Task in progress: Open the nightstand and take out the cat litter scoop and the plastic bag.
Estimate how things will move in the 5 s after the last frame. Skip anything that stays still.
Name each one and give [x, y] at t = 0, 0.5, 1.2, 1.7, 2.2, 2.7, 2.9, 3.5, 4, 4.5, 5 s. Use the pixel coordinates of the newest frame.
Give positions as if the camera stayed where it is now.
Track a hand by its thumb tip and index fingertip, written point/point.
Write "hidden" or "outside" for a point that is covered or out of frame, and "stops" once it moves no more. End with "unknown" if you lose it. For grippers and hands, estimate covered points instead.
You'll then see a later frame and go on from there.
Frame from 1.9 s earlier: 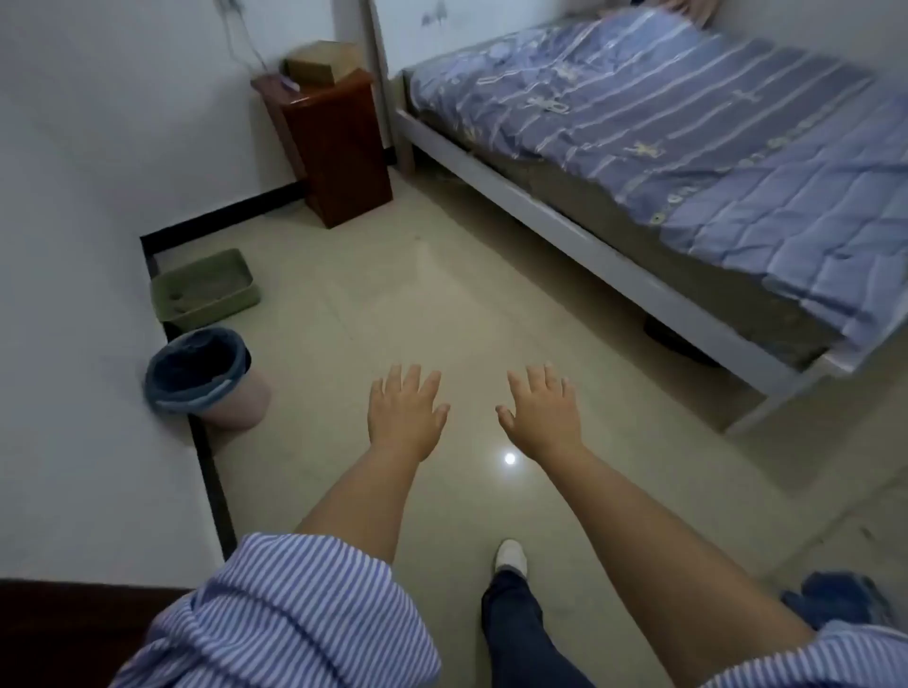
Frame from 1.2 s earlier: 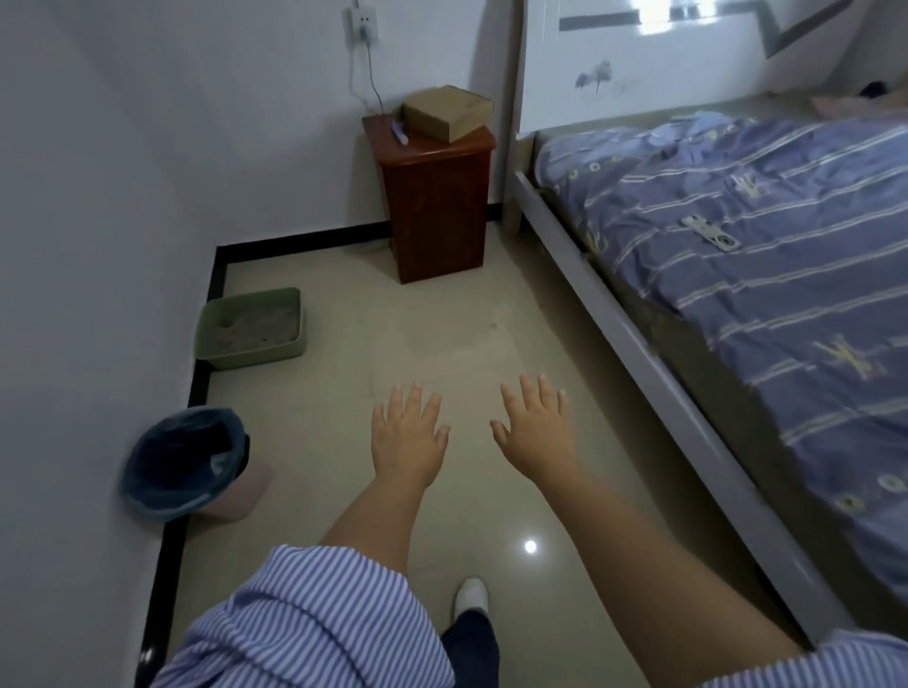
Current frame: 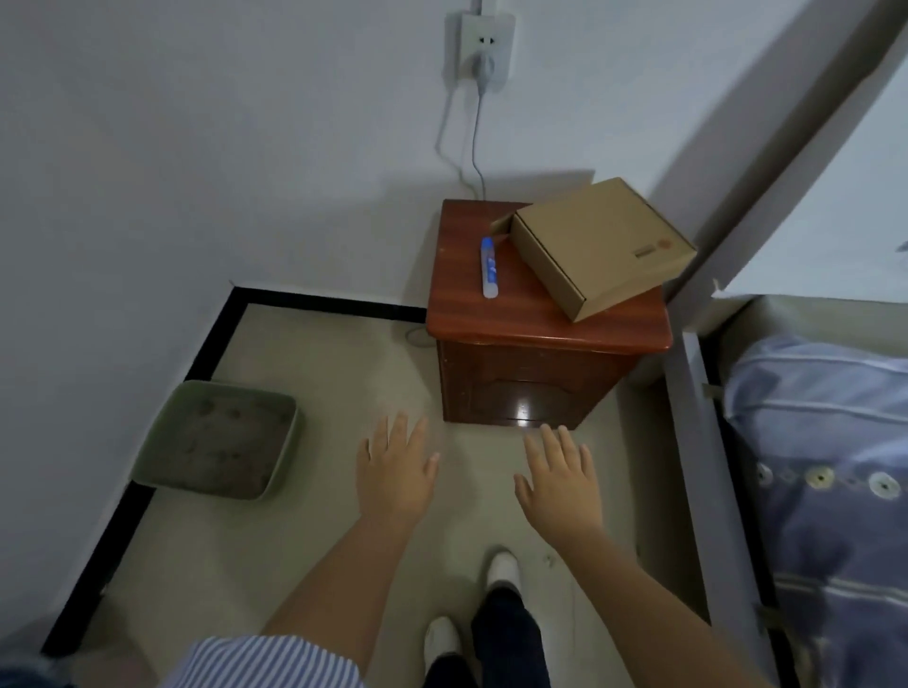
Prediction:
reddish-brown nightstand door: [522, 393] [522, 393] [523, 406] [527, 446] [586, 468] [634, 495] [561, 445] stops
white slotted litter scoop: hidden hidden hidden [509, 382] [509, 382] [509, 382] [509, 382] [509, 383] [516, 380] [509, 389] [502, 406]
clear plastic bag with red print: hidden hidden hidden hidden hidden [492, 371] [492, 371] [492, 371] [474, 367] [477, 362] [466, 422]
left hand: [433, 443]/[420, 404] [447, 384]/[425, 365] [437, 396]/[440, 382] [438, 475]/[459, 458] [541, 442]/[556, 424] [629, 465]/[649, 444] [544, 448]/[554, 423] [458, 421]/[457, 412] [462, 408]/[475, 387] [466, 401]/[466, 398] [474, 409]/[464, 423]
right hand: [514, 474]/[529, 431] [520, 378]/[529, 344] [521, 378]/[524, 342] [514, 421]/[509, 436] [583, 506]/[582, 509] [652, 525]/[680, 514] [580, 482]/[591, 473] [493, 406]/[502, 400] [505, 408]/[511, 401] [508, 417]/[512, 413] [509, 437]/[509, 438]

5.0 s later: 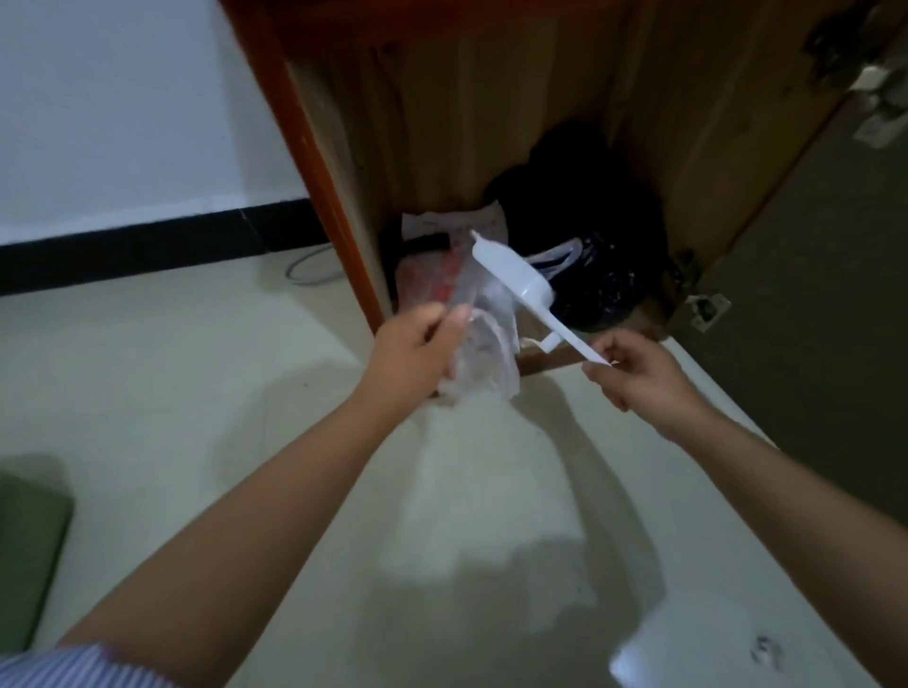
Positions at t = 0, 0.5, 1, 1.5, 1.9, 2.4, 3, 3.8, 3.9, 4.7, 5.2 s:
reddish-brown nightstand door: [823, 326] [823, 326] [823, 326] [823, 326] [823, 326] [823, 326] outside [568, 233] [569, 220] [544, 223] hidden
white slotted litter scoop: [535, 301] [242, 460] outside outside stops
clear plastic bag with red print: [465, 319] [207, 557] outside stops
left hand: [473, 304]/[456, 352] [198, 586]/[146, 561] outside outside [270, 443]/[274, 434] [869, 338]/[881, 290] outside [414, 152]/[387, 97] [349, 171]/[331, 85] [126, 453]/[90, 386] outside
right hand: [582, 366]/[593, 364] [316, 481]/[308, 478] outside outside [356, 414]/[350, 371] outside unknown

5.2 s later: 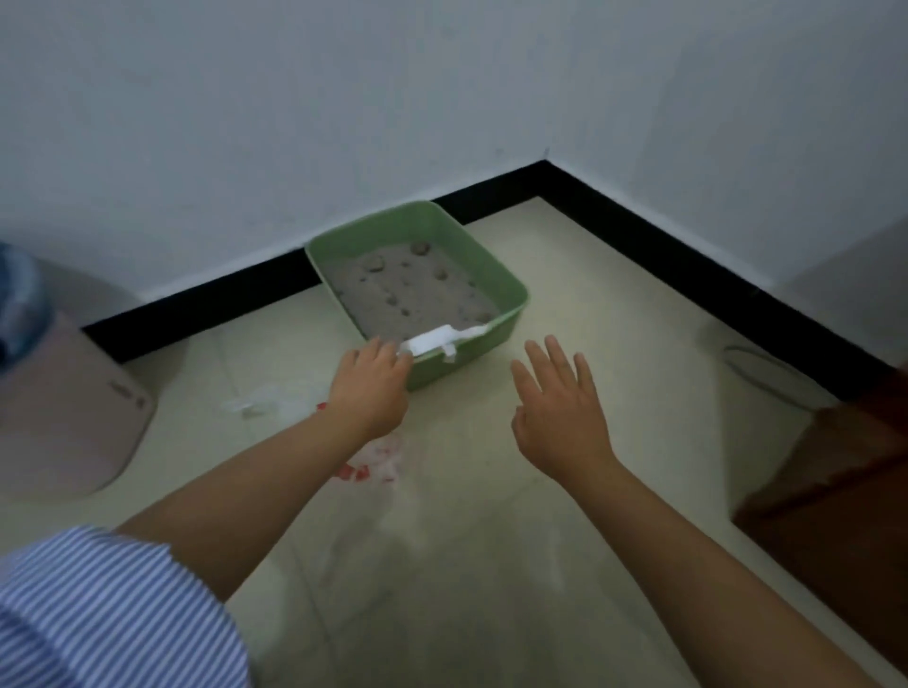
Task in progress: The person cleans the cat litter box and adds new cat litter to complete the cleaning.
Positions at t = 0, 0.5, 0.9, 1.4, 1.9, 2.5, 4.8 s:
clear plastic bag with red print: [348, 447] [349, 448] [342, 431] [303, 404] [248, 430] [274, 391] hidden
left hand: [401, 384]/[406, 350] [331, 417]/[335, 374] [326, 390]/[313, 401] [286, 358]/[269, 348] [164, 414]/[165, 420] [229, 419]/[248, 398] unknown
right hand: [538, 463]/[531, 400] [405, 381]/[410, 364] [338, 474]/[370, 411] [337, 368]/[339, 376] [238, 411]/[268, 374] [324, 369]/[315, 381] unknown

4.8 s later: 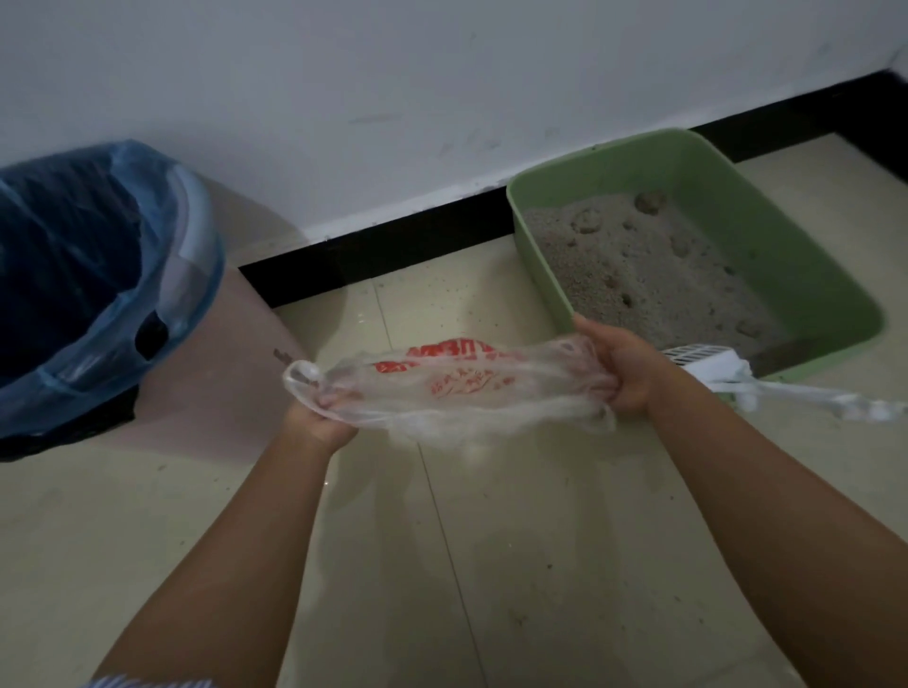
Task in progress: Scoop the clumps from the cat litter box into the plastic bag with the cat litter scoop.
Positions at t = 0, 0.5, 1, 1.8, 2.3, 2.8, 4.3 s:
white slotted litter scoop: [741, 380] [741, 380] [741, 380] [741, 380] [741, 380] [741, 380] [733, 355]
clear plastic bag with red print: hidden [464, 352] [493, 385] [512, 445] [458, 461] [459, 450] [466, 385]

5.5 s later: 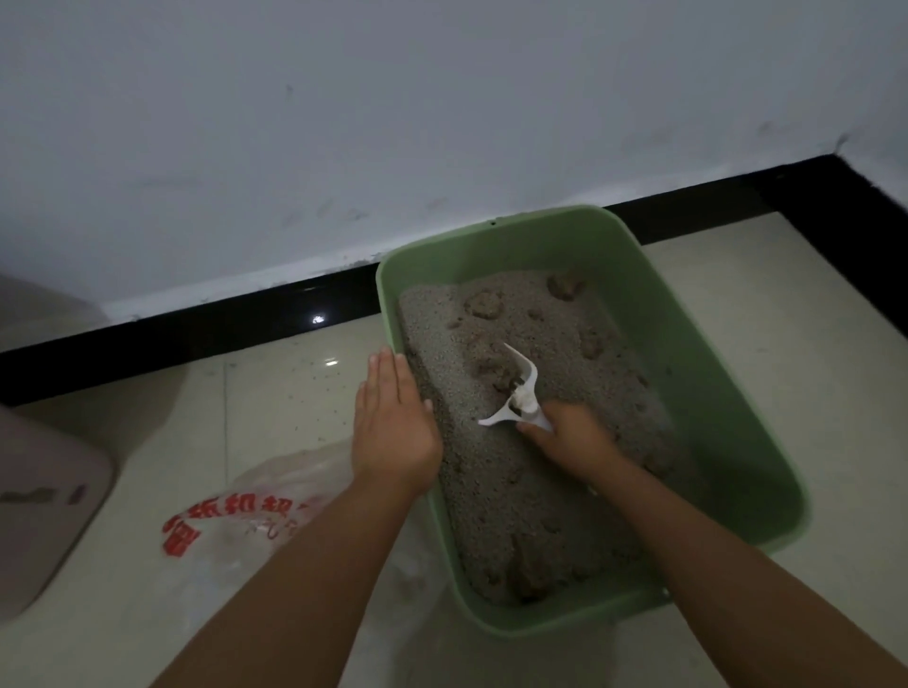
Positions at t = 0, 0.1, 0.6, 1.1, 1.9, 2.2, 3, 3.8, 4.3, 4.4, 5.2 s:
white slotted litter scoop: [518, 401] [522, 398] [563, 394] [568, 405] [404, 503] [351, 556] [568, 450] [610, 517] [563, 534] [562, 534] [582, 434]
clear plastic bag with red print: [291, 532] [291, 532] [291, 532] [291, 532] [303, 558] [282, 558] [277, 513] stops
left hand: [420, 387]/[388, 340] [420, 388]/[388, 340] [421, 389]/[387, 343] [425, 406]/[393, 355] [230, 507]/[207, 459] [215, 468]/[219, 493] [344, 463]/[329, 399] [450, 458]/[423, 394] [451, 474]/[425, 398] [451, 466]/[425, 398] [440, 445]/[414, 382]
right hand: [516, 419]/[530, 428] [521, 420]/[532, 427] [577, 434]/[588, 444] [580, 450]/[592, 463] [449, 550]/[466, 587] [380, 591]/[403, 579] [614, 495]/[630, 471] [622, 539]/[682, 520] [572, 547]/[635, 549] [575, 548]/[636, 547] [602, 478]/[666, 514]

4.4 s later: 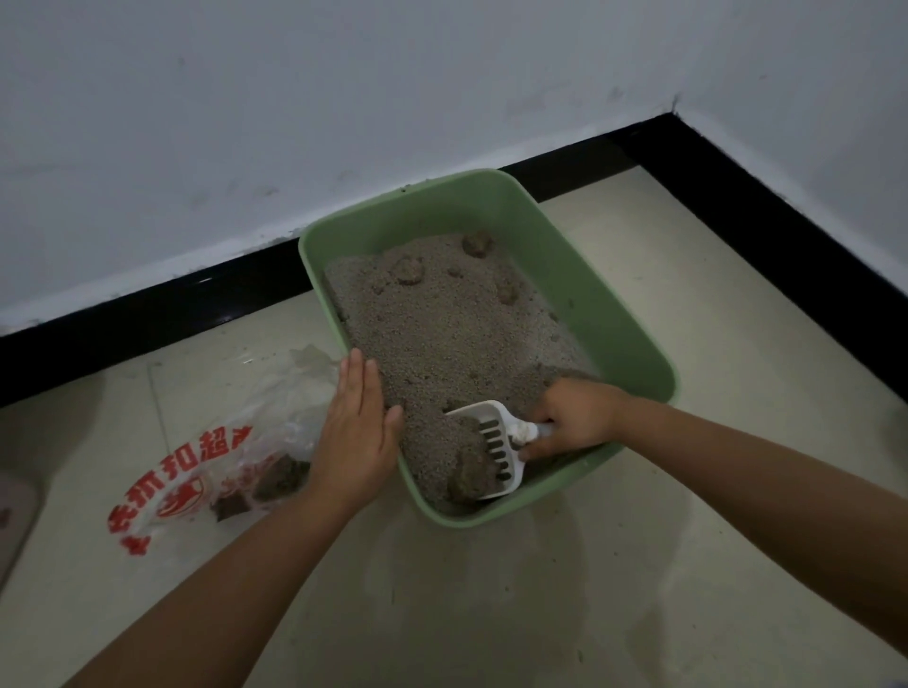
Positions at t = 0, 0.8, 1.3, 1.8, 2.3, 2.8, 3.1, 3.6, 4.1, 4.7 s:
white slotted litter scoop: [502, 440] [504, 351] [516, 342] [513, 345] [492, 351] [295, 461] [262, 453] [439, 326] [459, 315] [435, 299]
clear plastic bag with red print: [241, 475] [241, 475] [241, 475] [241, 475] [241, 475] [256, 512] [261, 476] [238, 451] stops
left hand: [399, 397]/[366, 349] [387, 385]/[354, 335] [389, 386]/[353, 338] [387, 389]/[350, 342] [381, 392]/[349, 345] [162, 481]/[156, 493] [144, 460]/[166, 477] [213, 415]/[186, 372] [374, 324]/[333, 284] [369, 321]/[331, 281]
right hand: [514, 450]/[560, 433] [526, 385]/[576, 398] [528, 370]/[558, 397] [527, 378]/[547, 402] [509, 389]/[538, 426] [345, 469]/[353, 473] [374, 535]/[353, 509] [472, 367]/[487, 395] [476, 324]/[478, 324] [438, 311]/[450, 315]

